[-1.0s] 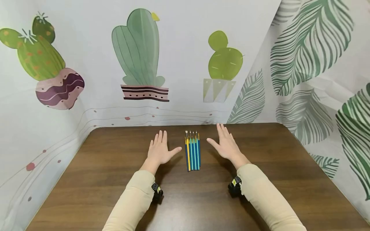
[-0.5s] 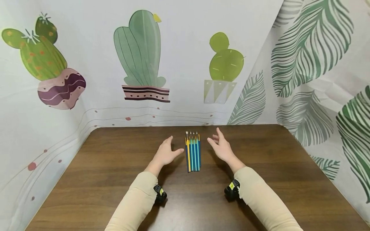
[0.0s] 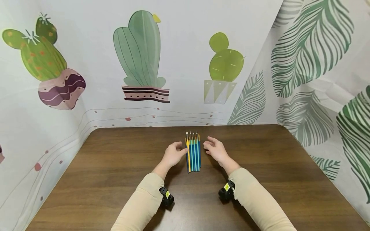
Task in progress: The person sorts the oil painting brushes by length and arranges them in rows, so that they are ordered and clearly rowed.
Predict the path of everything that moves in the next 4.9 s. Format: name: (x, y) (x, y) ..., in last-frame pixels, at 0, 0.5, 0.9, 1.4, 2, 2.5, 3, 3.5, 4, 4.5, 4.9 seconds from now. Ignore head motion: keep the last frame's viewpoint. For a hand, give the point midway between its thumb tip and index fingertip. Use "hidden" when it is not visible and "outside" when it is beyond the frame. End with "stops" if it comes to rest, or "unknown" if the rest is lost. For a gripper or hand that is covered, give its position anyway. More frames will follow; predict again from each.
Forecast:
short dark blue paintbrush: (187, 155) (187, 155) (187, 155) (187, 156) (186, 155) (180, 152) (172, 151) (167, 147) (157, 143) (151, 141) (147, 140)
left hand: (185, 146) (186, 147) (185, 147) (188, 149) (187, 148) (181, 145) (172, 143) (167, 140) (157, 138) (150, 136) (146, 135)
right hand: (207, 140) (200, 146) stops

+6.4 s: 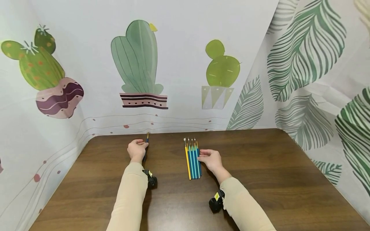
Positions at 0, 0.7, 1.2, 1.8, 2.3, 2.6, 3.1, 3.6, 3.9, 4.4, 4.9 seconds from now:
left hand: (146, 142) (148, 142) (158, 143) (170, 148) (179, 150) (180, 149) (185, 151) (188, 152) stops

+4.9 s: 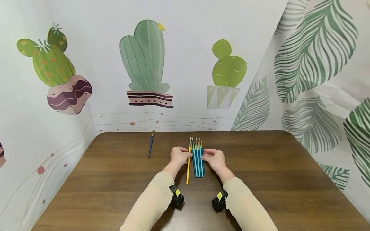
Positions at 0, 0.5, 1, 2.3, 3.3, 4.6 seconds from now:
long yellow paintbrush: (189, 160) (184, 162) (177, 165) (162, 174) (149, 178) (143, 187)
left hand: (191, 153) (186, 155) (179, 158) (165, 166) (151, 170) (145, 181)

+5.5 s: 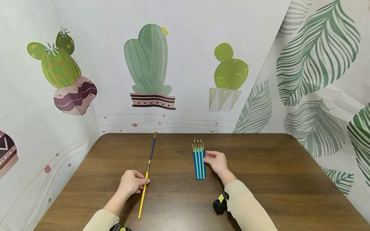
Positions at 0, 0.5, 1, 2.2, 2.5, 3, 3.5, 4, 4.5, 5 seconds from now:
left hand: (147, 182) (146, 181) (146, 178) (165, 166) (171, 162) (178, 158) (187, 155) (191, 153) (191, 154) (196, 156)

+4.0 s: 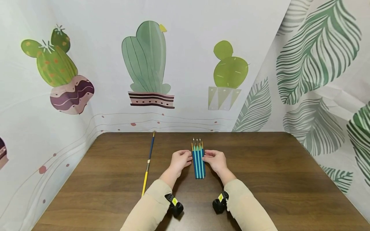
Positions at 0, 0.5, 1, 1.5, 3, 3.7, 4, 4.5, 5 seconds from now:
short dark blue paintbrush: (194, 160) (194, 161) (194, 161) (195, 162) (183, 154) (174, 151) (169, 147) (160, 145) (152, 143)
left hand: (190, 152) (190, 153) (196, 155) (197, 157) (184, 149) (175, 147) (170, 145) (161, 143) (153, 141)

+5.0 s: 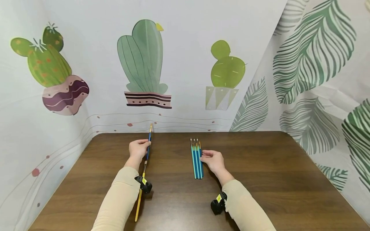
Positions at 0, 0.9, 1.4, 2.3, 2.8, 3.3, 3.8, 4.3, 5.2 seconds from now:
left hand: (150, 142) (146, 144) (146, 143) (146, 144) (146, 144) (146, 142) (158, 141) (171, 146) (188, 150)

